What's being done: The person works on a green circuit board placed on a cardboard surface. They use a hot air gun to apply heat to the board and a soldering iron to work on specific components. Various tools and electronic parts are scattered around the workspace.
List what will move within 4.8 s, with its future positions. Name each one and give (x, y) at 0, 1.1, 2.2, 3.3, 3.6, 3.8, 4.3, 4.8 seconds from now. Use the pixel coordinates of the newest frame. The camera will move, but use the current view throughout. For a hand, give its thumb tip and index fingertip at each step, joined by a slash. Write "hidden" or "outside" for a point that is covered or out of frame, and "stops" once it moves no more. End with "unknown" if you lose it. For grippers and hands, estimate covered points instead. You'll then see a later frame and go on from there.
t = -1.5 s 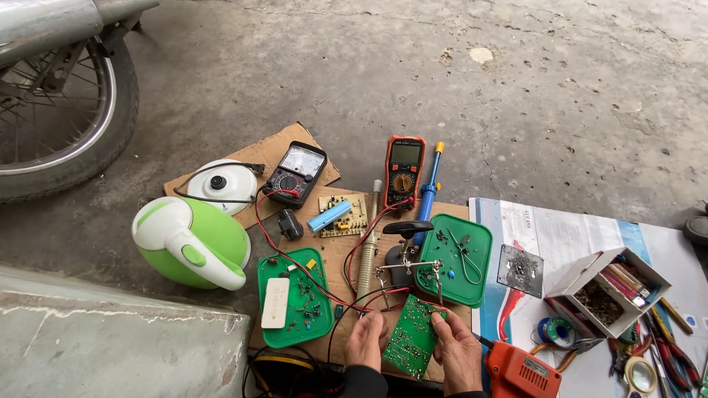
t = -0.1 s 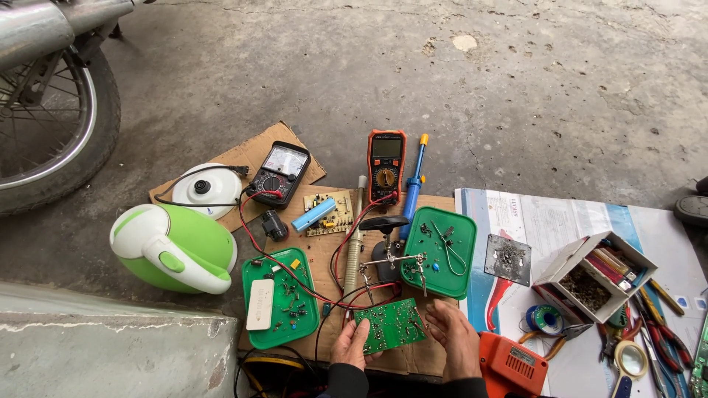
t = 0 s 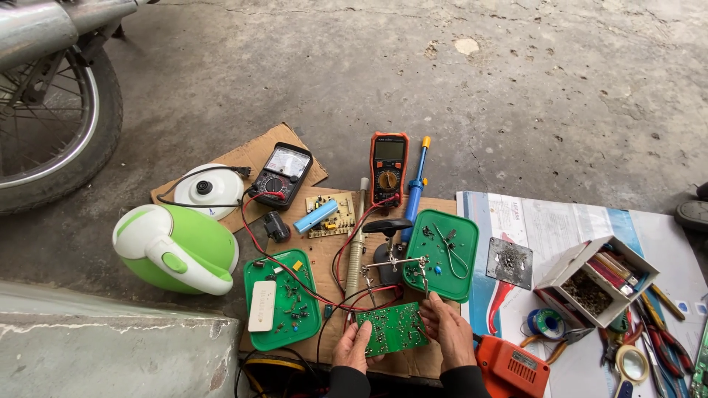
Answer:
green circuit board: (393, 329) (405, 326) (407, 324) (405, 322) (404, 321) (404, 320) (406, 324) (403, 327)
left hand: (367, 323)/(371, 321) (372, 292)/(376, 292) (374, 290)/(375, 293) (375, 290)/(376, 297) (374, 291)/(376, 297) (376, 297)/(375, 302) (397, 312)/(388, 308) (391, 311)/(364, 309)
right hand: (432, 294)/(423, 302) (431, 311)/(430, 305) (433, 311)/(431, 305) (432, 308)/(430, 302) (431, 306)/(430, 300) (431, 305)/(431, 298) (438, 293)/(437, 291) (423, 287)/(417, 293)

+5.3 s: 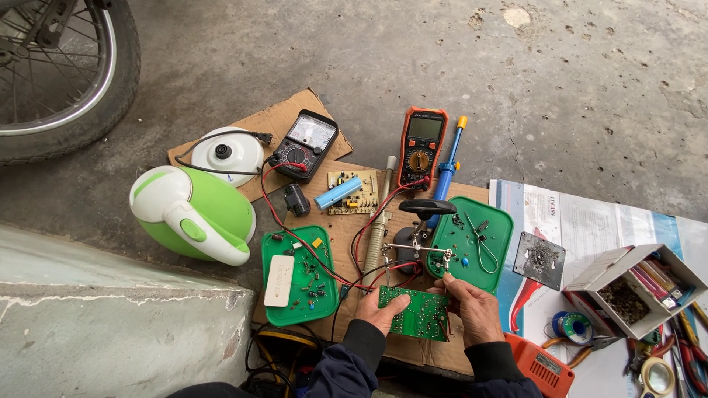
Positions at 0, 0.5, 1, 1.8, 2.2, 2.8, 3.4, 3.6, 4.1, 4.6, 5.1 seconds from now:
green circuit board: (415, 314) (416, 311) (414, 312) (412, 312) (415, 309) (416, 311) (417, 305) (416, 305) (414, 303) (419, 308) (440, 283)
helping-hands stand with magnifier: (414, 243) (413, 244) (412, 244) (412, 244) (412, 244) (412, 244) (410, 241) (410, 241) (410, 241) (409, 242) (401, 226)
left hand: (407, 295)/(377, 287) (406, 292)/(375, 288) (406, 293)/(375, 287) (404, 292)/(375, 286) (405, 293)/(377, 290) (406, 293)/(376, 288) (401, 289)/(377, 291) (401, 288)/(374, 292) (398, 287)/(374, 289) (406, 289)/(395, 292) (425, 280)/(425, 276)
right hand: (445, 277)/(436, 283) (445, 277)/(437, 281) (444, 278)/(433, 282) (441, 268)/(431, 280) (442, 270)/(431, 279) (443, 269)/(433, 278) (503, 283)/(497, 281) (500, 278)/(510, 271) (491, 291)/(498, 277) (418, 236)/(426, 225) (388, 199)/(392, 210)

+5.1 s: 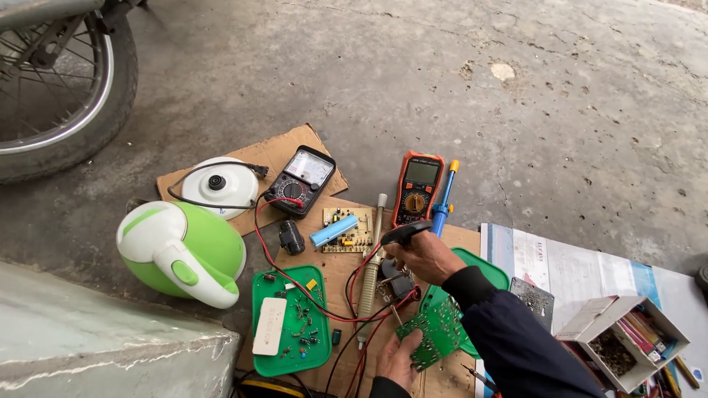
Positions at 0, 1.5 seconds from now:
left hand: (418, 329)/(417, 323) (428, 364)/(420, 342)
right hand: (387, 247)/(389, 258) outside

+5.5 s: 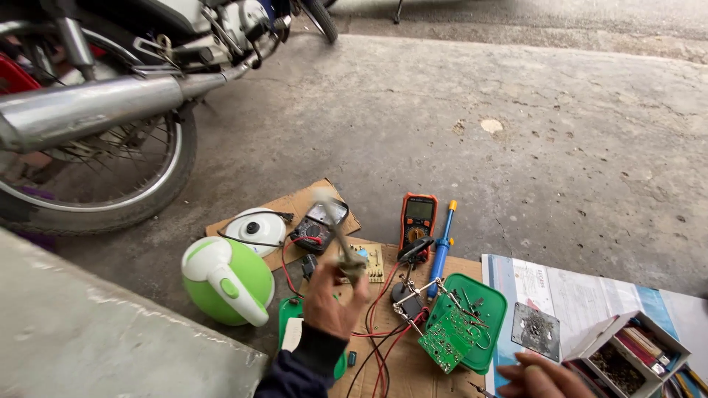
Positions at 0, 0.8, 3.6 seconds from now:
long beige desoldering pump: (350, 263) (430, 397) (338, 327)
left hand: (364, 278)/(354, 260) (425, 386)/(412, 379) (331, 328)/(356, 309)

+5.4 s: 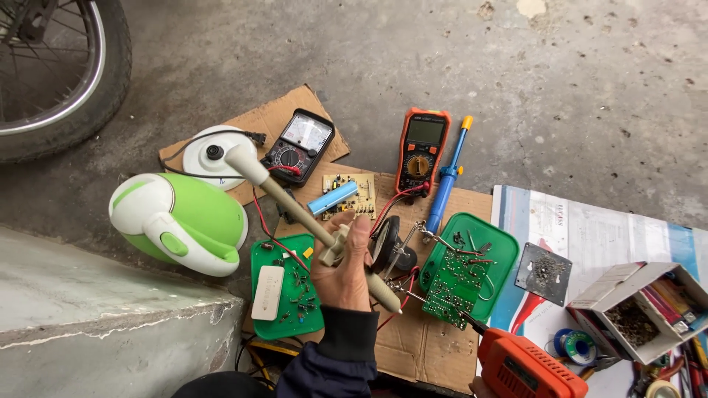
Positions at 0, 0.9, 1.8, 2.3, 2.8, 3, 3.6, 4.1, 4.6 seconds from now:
green circuit board: (455, 289) (455, 289) (437, 290) (420, 296) (423, 297) (408, 286) (402, 291) (405, 300) (410, 302)
helping-hands stand with magnifier: (399, 253) (419, 245) (411, 227) (408, 234) (407, 233) (393, 225) (401, 227) stops
long beige desoldering pump: (335, 245) (382, 225) (404, 171) (415, 181) (389, 190) (373, 161) (393, 165) (398, 184) (376, 186)
orange soldering gun: (528, 368) (571, 345) (545, 265) (536, 343) (530, 370) (537, 386) (528, 365) (494, 369) (504, 364)
green tray with wire loop and small parts: (473, 263) (473, 263) (447, 291) (412, 305) stops
left hand: (363, 222)/(355, 222) (417, 211)/(391, 204) (423, 185)/(407, 167) (448, 208)/(422, 174) (407, 197)/(391, 183) (393, 171)/(375, 160) (421, 179)/(399, 169) (421, 203)/(405, 183) (397, 197)/(381, 186)
right hand: (577, 358)/(503, 332) (521, 323)/(522, 327) (505, 272)/(507, 278) (485, 330)/(523, 330) (480, 366)/(515, 333) (482, 376)/(541, 353) (480, 365)/(469, 390) (453, 381)/(487, 350) (455, 368)/(470, 360)

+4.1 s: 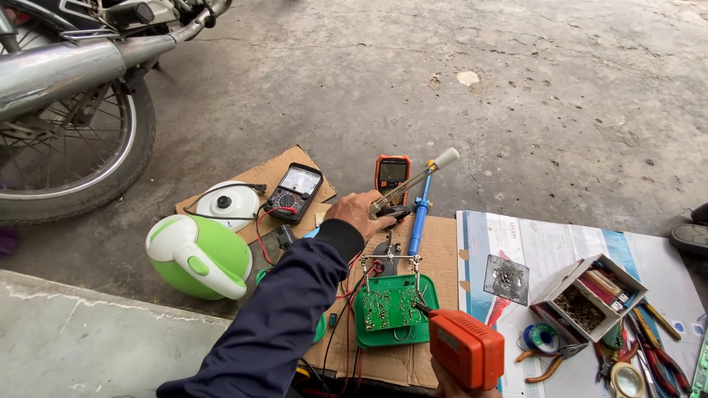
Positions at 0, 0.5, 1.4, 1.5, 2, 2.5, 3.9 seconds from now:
long beige desoldering pump: (375, 208) (359, 212) (273, 215) (245, 250) (290, 309) (284, 290) (277, 280)
left hand: (394, 220)/(381, 207) (375, 218)/(363, 212) (309, 196)/(306, 198) (265, 217)/(280, 220) (308, 290)/(305, 286) (299, 269)/(291, 272) (287, 259)/(293, 269)
right hand: (435, 362)/(460, 334) (436, 353)/(448, 347) (437, 355)/(441, 367) (432, 357)/(450, 341) (431, 352)/(471, 325) (423, 367)/(452, 328) (426, 358)/(445, 325)

